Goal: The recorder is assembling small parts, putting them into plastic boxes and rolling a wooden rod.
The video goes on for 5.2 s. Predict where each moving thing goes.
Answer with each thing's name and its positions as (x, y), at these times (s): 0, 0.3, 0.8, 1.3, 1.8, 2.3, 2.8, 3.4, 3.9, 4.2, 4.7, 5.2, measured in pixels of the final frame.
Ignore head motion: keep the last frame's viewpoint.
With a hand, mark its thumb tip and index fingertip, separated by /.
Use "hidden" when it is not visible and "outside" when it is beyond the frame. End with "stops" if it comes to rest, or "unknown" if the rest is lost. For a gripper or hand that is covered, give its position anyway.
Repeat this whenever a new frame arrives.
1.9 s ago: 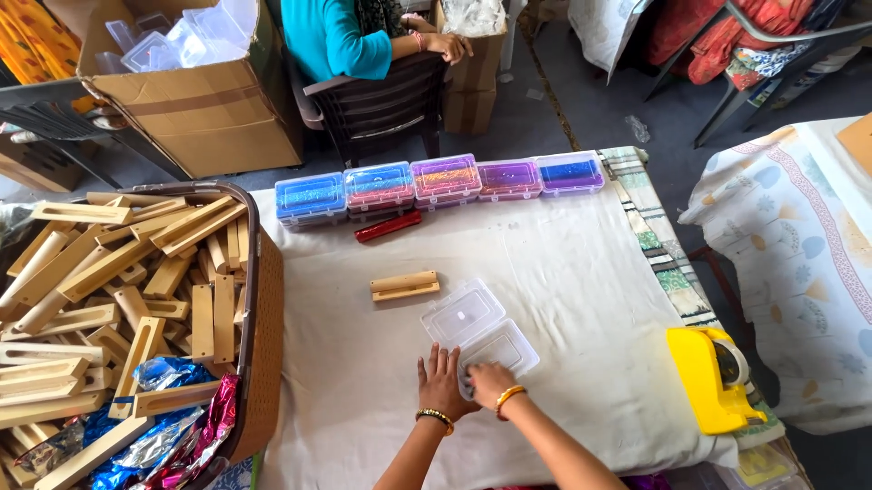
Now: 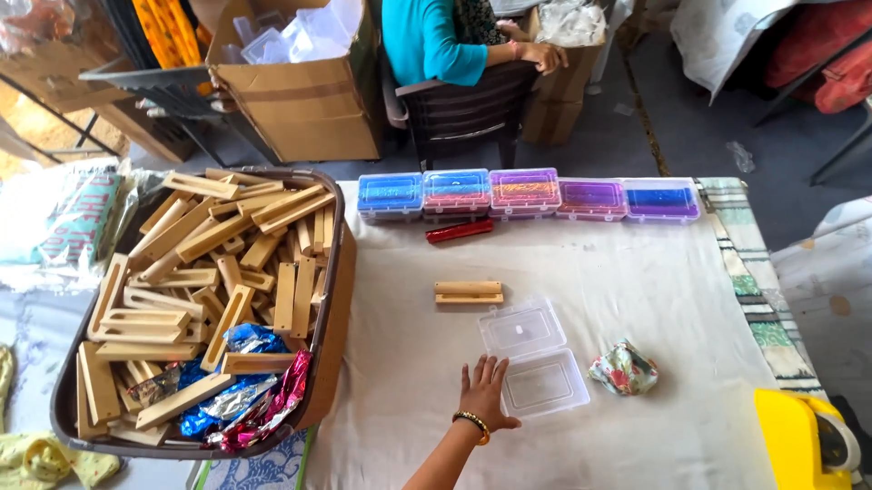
red foil-wrapped rod: (459, 231) (459, 231) (459, 231) (465, 233) (492, 256) (535, 347) (544, 357) (527, 385) (530, 400) stops
left hand: (516, 431)/(502, 359) (520, 431)/(507, 362) (450, 262)/(451, 250) (455, 247)/(454, 236) (485, 278)/(483, 261) (540, 369)/(534, 346) (548, 378)/(534, 352) (496, 396)/(484, 369) (497, 394)/(487, 365) (497, 395)/(488, 366) (495, 387)/(482, 363) (461, 308)/(464, 277)

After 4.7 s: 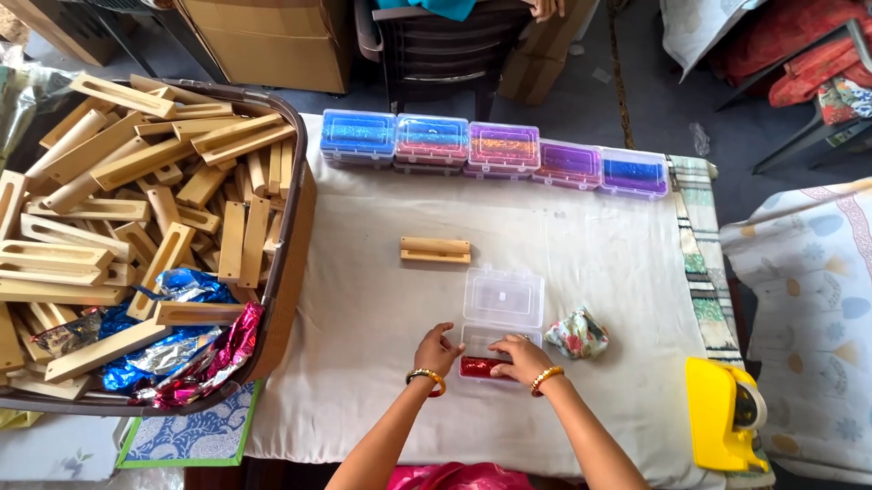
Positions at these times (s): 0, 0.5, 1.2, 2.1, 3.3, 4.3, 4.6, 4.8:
clear plastic hinged box: (503, 324) (504, 324) (511, 245) stops
red foil-wrapped rod: (490, 367) (491, 368) (504, 285) (511, 281) stops
grooved wooden rod: (436, 250) (442, 248) (422, 301) (462, 338) (463, 339) (462, 325) stops
left hand: (461, 349)/(450, 325) (434, 268)/(442, 235) (412, 310)/(421, 295) (430, 344)/(434, 324) (429, 344)/(432, 325) (426, 321)/(433, 312) (428, 327)/(432, 313) (432, 328)/(432, 313)
right hand: (495, 375)/(491, 350) (497, 387)/(487, 344) (499, 303)/(492, 267) (484, 351)/(488, 327) (486, 348)/(492, 327) (487, 338)/(491, 321) stops

